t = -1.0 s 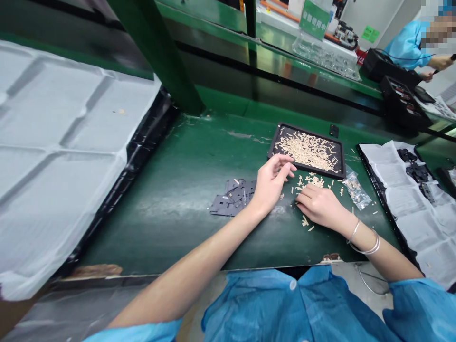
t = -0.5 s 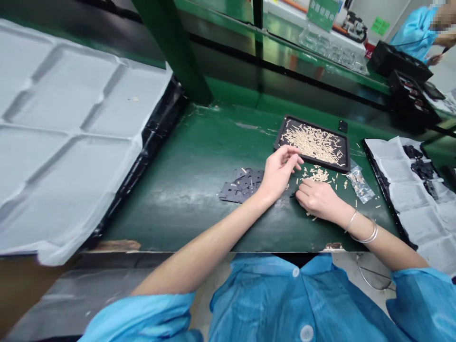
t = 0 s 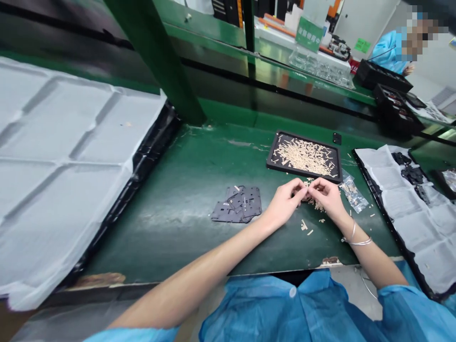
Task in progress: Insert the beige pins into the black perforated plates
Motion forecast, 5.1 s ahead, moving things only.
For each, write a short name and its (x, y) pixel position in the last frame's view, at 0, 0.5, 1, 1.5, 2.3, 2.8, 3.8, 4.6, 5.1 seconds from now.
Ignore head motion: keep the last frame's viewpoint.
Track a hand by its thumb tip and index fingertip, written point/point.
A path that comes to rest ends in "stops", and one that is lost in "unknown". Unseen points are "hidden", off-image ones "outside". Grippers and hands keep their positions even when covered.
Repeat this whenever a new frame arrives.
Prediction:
small dark insert with beige backing: (307, 189) (305, 190) (307, 194) (308, 190) (309, 192) (311, 193) (312, 196) (312, 200) (316, 199)
left hand: (308, 188)/(305, 195) (305, 193)/(303, 199) (307, 195)/(302, 201) (308, 191)/(307, 195) (306, 194)/(304, 199) (316, 191)/(306, 199) (316, 193)/(308, 192) (316, 195)/(306, 196) (252, 208)/(243, 194)
right hand: (307, 186)/(309, 191) (307, 190)/(305, 195) (312, 188)/(310, 194) (311, 192)/(307, 192) (318, 189)/(314, 194) (316, 191)/(317, 199) (310, 196)/(313, 199) (313, 200)/(313, 203) (314, 199)/(317, 201)

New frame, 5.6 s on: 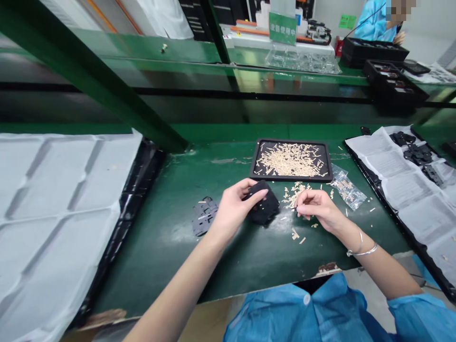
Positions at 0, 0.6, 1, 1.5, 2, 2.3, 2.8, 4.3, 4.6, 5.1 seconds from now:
black perforated square plate: (262, 201) (244, 205) (278, 204) (277, 198) (274, 199) (273, 200) (272, 201) (269, 202) stops
black perforated square plate: (262, 215) (239, 215) (238, 207) stops
small dark insert with beige backing: (295, 209) (291, 212) (286, 221) (293, 206) (290, 211) stops
left hand: (269, 192)/(260, 193) (257, 193)/(251, 200) (287, 198)/(278, 202) (285, 199)/(277, 197) (284, 200)/(275, 198) stops
right hand: (293, 210)/(298, 211) (288, 216)/(295, 215) (283, 223)/(290, 221) (295, 206)/(297, 209) (292, 213)/(294, 216) (292, 212)/(295, 215) (290, 213)/(294, 215) (287, 214)/(293, 213) stops

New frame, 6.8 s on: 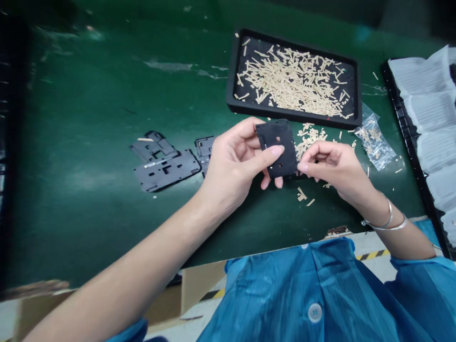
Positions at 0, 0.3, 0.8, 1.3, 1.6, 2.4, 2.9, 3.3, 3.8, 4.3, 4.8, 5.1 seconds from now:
black perforated square plate: (277, 148) (286, 149) (287, 145) (295, 137) (288, 153) (285, 153) (287, 151) (299, 147) hidden (324, 180) hidden (323, 182)
left hand: (297, 149)/(277, 142) (298, 150)/(281, 142) (294, 143)/(277, 140) (301, 147)/(283, 135) (294, 140)/(286, 136) (299, 143)/(287, 141) (296, 145)/(287, 138) (297, 146)/(287, 136) (298, 145)/(307, 148) (310, 154)/(313, 174) (308, 161)/(315, 162) (306, 160)/(314, 181)
right hand: (292, 168)/(303, 167) (292, 163)/(300, 163) (292, 176)/(297, 156) (309, 155)/(310, 161) (304, 157)/(300, 161) (305, 155)/(311, 163) (301, 153)/(311, 152) (305, 151)/(312, 155) (316, 151)/(316, 158) (304, 161)/(308, 170) (306, 161)/(309, 160) (302, 163)/(307, 177)

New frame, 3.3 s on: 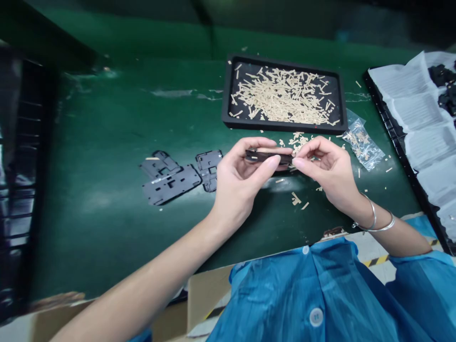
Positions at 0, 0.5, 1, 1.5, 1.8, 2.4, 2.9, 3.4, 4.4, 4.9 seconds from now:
black perforated square plate: (270, 158) (294, 159) (285, 181) (294, 170) (286, 184) (283, 189) (281, 189) (266, 202) (284, 10) (284, 10)
left hand: (281, 155)/(274, 146) (281, 154)/(292, 155) (291, 161)/(301, 178) (290, 167)/(301, 167) (290, 166)/(301, 185) (292, 177)/(296, 199) (284, 164)/(294, 196) (286, 169)/(293, 201) (291, 167)/(290, 158) (299, 203)/(298, 200)
right hand: (289, 158)/(298, 161) (300, 157)/(301, 164) (291, 168)/(296, 175) (292, 167)/(295, 166) (290, 169)/(295, 182) (282, 183)/(292, 195) (286, 180)/(293, 190) (279, 189)/(281, 194) unknown

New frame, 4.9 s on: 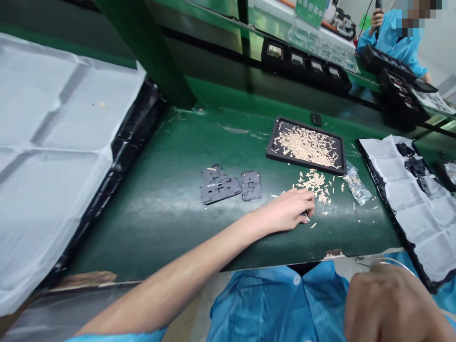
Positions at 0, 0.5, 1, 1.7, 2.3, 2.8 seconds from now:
small dark insert with beige backing: (306, 217) (307, 204) (308, 189) (314, 185) (308, 191) (310, 189)
left hand: (307, 224)/(307, 221) (305, 208)/(305, 212) (310, 192)/(309, 195) (301, 220)/(303, 222) (309, 193)/(305, 201) (311, 192)/(308, 199)

